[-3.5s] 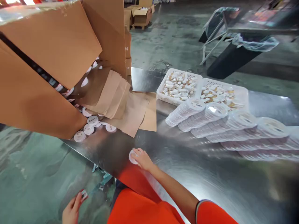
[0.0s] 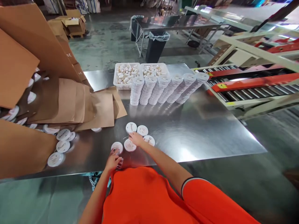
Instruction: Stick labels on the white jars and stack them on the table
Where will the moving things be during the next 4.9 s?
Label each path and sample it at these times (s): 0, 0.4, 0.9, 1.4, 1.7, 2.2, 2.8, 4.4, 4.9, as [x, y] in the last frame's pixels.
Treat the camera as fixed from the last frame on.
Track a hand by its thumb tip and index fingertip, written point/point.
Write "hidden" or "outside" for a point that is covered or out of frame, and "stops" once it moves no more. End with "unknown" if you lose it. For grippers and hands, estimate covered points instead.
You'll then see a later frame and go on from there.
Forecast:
round white jar: [149, 141] [149, 141] [149, 142] [145, 145] [145, 143] [140, 146] stops
round white jar: [131, 128] [131, 128] [131, 128] [131, 128] [131, 128] [131, 128] [131, 128] [131, 129] [152, 128]
strip of small labels: [120, 164] [120, 163] [118, 162] [124, 161] [124, 162] [123, 162] [124, 161] [121, 167] [116, 176]
left hand: [120, 158]/[118, 164] [120, 158]/[118, 164] [119, 157]/[117, 163] [124, 157]/[122, 163] [123, 157]/[121, 163] [123, 157]/[122, 163] [124, 157]/[122, 162] [120, 162]/[121, 169] [115, 172]/[115, 173]
right hand: [130, 139]/[129, 137] [130, 147]/[135, 147] [135, 141]/[138, 142] [145, 143]/[145, 144] [143, 145]/[144, 138] [139, 153]/[137, 140] [144, 145]/[145, 148] [133, 136]/[129, 125] [153, 127]/[150, 127]

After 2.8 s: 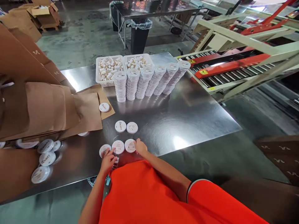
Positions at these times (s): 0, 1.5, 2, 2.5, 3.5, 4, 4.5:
round white jar: [121, 126] [120, 127] [141, 123] [163, 137] [156, 136] stops
strip of small labels: [116, 162] [112, 169] [108, 180] [121, 163] [133, 158] [137, 153] [140, 152]
left hand: [115, 157]/[114, 163] [110, 165]/[113, 170] [106, 176]/[107, 176] [120, 159]/[119, 158] [131, 150]/[129, 151] [137, 154]/[132, 149] [140, 150]/[138, 157]
right hand: [135, 141]/[136, 144] [123, 134]/[117, 124] [142, 123]/[138, 123] [159, 133]/[157, 132] [154, 142]/[154, 136] [139, 152]/[139, 152] [142, 149]/[142, 150]

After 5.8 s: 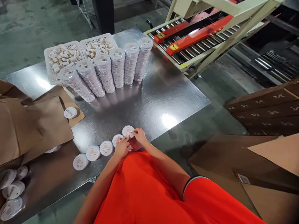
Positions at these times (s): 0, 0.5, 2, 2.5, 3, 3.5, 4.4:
strip of small labels: [130, 148] [129, 148] [116, 157] [122, 159] [122, 158] [121, 158] [119, 156]
left hand: [130, 147]/[130, 151] [130, 147]/[130, 151] [113, 153]/[115, 157] [120, 156]/[122, 157] [121, 155]/[122, 158] [120, 155]/[122, 157] [119, 153]/[120, 158]
right hand: [133, 132]/[133, 134] [131, 133]/[133, 132] [123, 136]/[123, 138] [121, 142]/[119, 140] [121, 139]/[122, 140] [121, 139]/[121, 140] [122, 137]/[122, 137]

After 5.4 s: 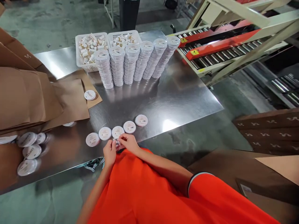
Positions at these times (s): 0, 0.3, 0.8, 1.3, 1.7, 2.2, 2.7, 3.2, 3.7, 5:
strip of small labels: [117, 144] [114, 144] [115, 146] hidden hidden hidden hidden hidden hidden [102, 147]
left hand: [115, 141]/[115, 147] [112, 141]/[113, 147] [114, 143]/[113, 148] [119, 142]/[120, 142] [119, 142]/[120, 137] [119, 142]/[120, 143] [119, 143]/[120, 142] [119, 143]/[119, 141] [119, 142]/[121, 143] [100, 143]/[99, 150]
right hand: [117, 139]/[119, 142] [115, 140]/[117, 142] [123, 133]/[123, 136] [124, 130]/[123, 131] [118, 133]/[117, 127] [123, 129]/[122, 131] [121, 130]/[121, 133] [120, 130]/[121, 132] [124, 129]/[124, 128] [104, 139]/[105, 140]

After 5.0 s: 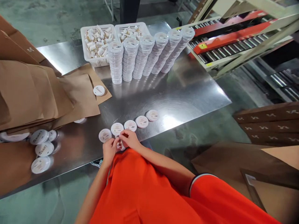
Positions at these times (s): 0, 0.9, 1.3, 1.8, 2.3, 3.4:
left hand: [117, 139]/[116, 146] [122, 141]/[124, 141] [121, 141]/[123, 139] [121, 142]/[124, 140] [117, 142]/[118, 145] [116, 143]/[115, 142]
right hand: [120, 135]/[121, 136] [123, 129]/[122, 132] [123, 130]/[122, 132] [120, 129]/[123, 128] [121, 135]/[116, 130] [115, 141]/[115, 139]

